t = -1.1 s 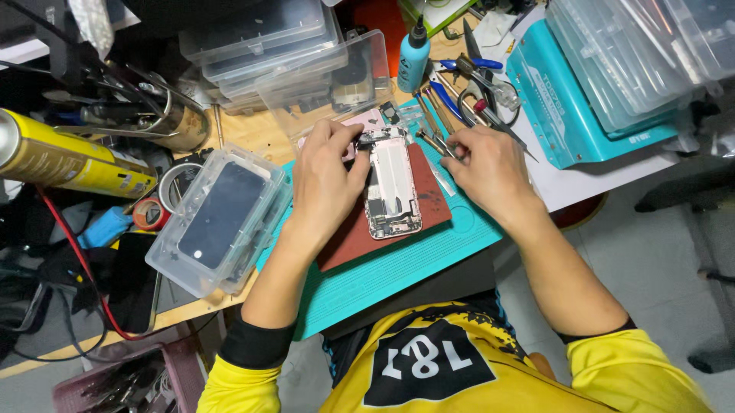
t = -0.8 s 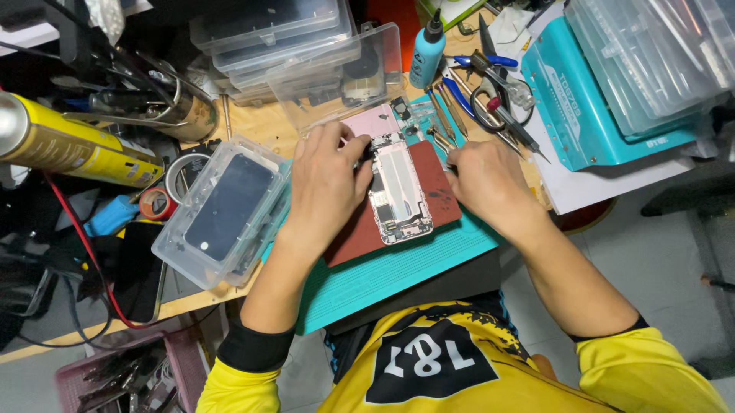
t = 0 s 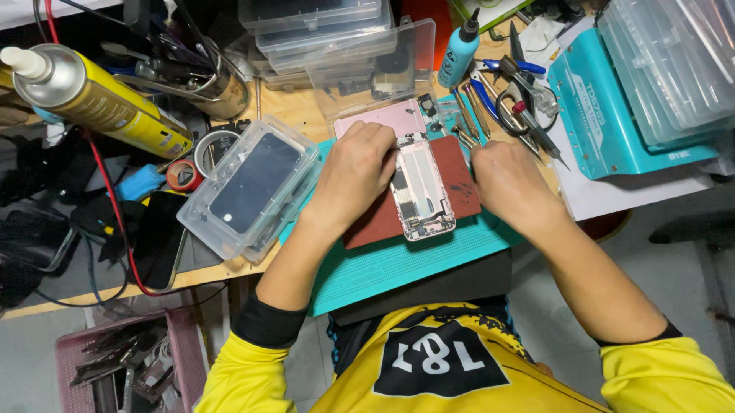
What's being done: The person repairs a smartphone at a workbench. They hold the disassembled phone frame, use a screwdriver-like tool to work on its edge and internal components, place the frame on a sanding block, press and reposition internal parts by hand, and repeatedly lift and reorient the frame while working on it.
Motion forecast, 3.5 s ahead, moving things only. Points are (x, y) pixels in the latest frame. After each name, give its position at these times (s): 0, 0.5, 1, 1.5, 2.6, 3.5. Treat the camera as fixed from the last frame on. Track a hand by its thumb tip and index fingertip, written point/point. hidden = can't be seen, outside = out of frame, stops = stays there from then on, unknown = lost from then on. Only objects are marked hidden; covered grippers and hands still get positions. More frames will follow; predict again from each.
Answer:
pink disassembled phone frame: (420, 187) (420, 191) (420, 191) (421, 188) (384, 125) (393, 113)
metal tweezers: hidden hidden (516, 159) (495, 158) (482, 109) (491, 158)
left hand: (394, 155)/(388, 147) (393, 162)/(391, 129) (393, 156)/(393, 131) (402, 160)/(395, 116) (384, 151)/(372, 152) (373, 129)/(366, 84)
right hand: (483, 172)/(484, 169) (487, 178)/(491, 165) (464, 168)/(459, 158) (461, 134)/(451, 121) (435, 90)/(426, 104) (426, 97)/(427, 77)

